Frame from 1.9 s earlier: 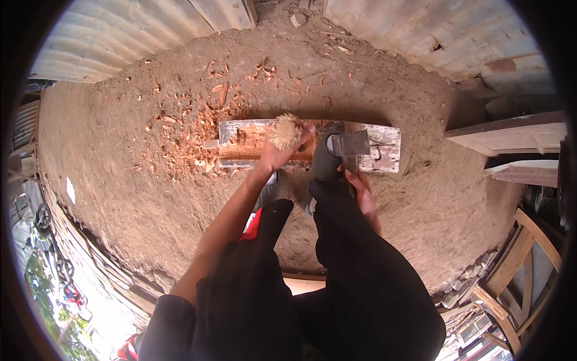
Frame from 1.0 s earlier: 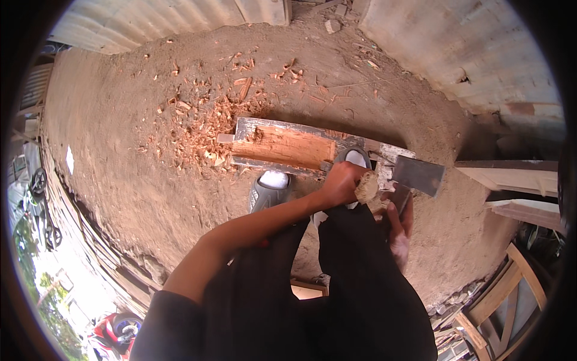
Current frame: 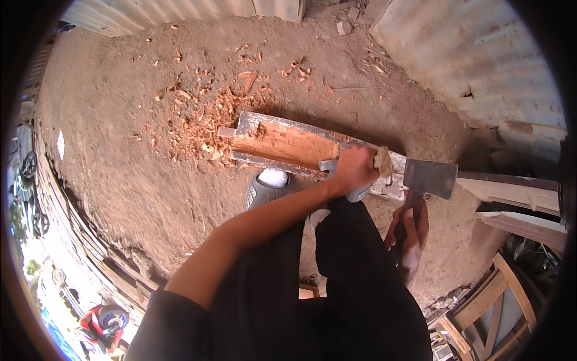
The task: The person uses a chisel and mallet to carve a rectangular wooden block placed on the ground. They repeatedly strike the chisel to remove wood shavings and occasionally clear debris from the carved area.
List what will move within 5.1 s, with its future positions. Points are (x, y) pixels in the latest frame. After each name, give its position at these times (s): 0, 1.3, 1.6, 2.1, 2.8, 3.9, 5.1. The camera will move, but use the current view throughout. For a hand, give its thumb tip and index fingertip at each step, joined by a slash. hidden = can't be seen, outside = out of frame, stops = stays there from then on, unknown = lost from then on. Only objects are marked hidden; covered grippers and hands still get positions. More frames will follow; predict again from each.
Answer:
hatchet with dark handle: (417, 195) (422, 186) (405, 180) (410, 190) (399, 189) (408, 191) (406, 191)
left hand: (373, 169)/(370, 163) (368, 171)/(369, 163) (367, 171)/(367, 160) (366, 170)/(363, 160) (364, 169)/(363, 160) (366, 170)/(365, 160) (361, 169)/(359, 163)
right hand: (413, 206)/(409, 192) (409, 197)/(409, 190) (401, 196)/(400, 193) (401, 199)/(400, 194) (398, 199)/(399, 193) (396, 198)/(393, 193) (398, 199)/(394, 198)

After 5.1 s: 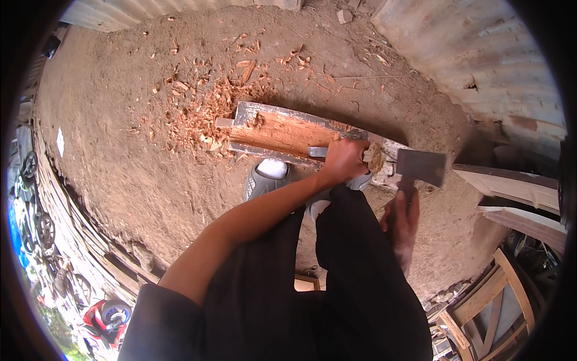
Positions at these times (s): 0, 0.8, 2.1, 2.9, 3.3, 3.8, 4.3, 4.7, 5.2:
hatchet with dark handle: (408, 183) (404, 187) (404, 178) (399, 185) (402, 184) (412, 188) (405, 177) (413, 182) (395, 180)
left hand: (363, 161)/(361, 154) (369, 174)/(373, 162) (373, 163)/(368, 154) (370, 162)/(367, 152) (368, 161)/(366, 152) (368, 162)/(367, 153) (366, 160)/(364, 149) (364, 159)/(363, 147) (364, 157)/(364, 144)

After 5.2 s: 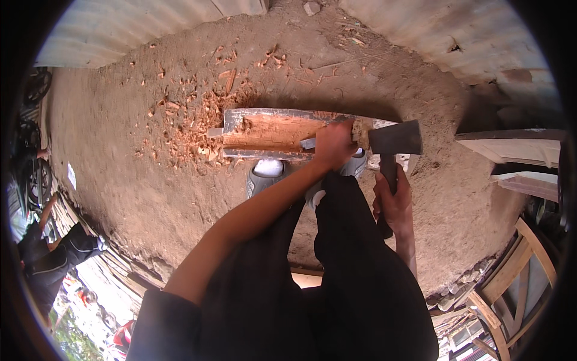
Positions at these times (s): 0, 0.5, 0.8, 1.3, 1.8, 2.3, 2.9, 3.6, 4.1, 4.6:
chisel with frayed wooden handle: (335, 141) (334, 136) (335, 134) (340, 136) (339, 135) (336, 135) (335, 135) (331, 135) (353, 152) (352, 147)
hatchet with dark handle: (389, 159) (394, 149) (399, 144) (403, 154) (410, 154) (392, 145) (388, 143) (406, 156) (406, 164) (402, 159)
left hand: (356, 142)/(354, 128) (354, 135)/(351, 125) (356, 135)/(352, 125) (358, 136)/(353, 128) (357, 136)/(353, 126) (353, 134)/(350, 124) (353, 135)/(350, 126) (354, 145)/(352, 133) (363, 164)/(373, 143) (372, 151)/(370, 138)
right hand: (385, 172)/(386, 169) (387, 165)/(389, 159) (392, 157)/(394, 159) (384, 161)/(386, 162) (395, 159)/(393, 155) (390, 155)/(390, 155) (388, 152)/(385, 152) (406, 165)/(398, 164) (405, 173)/(398, 174) (398, 176)/(397, 173)

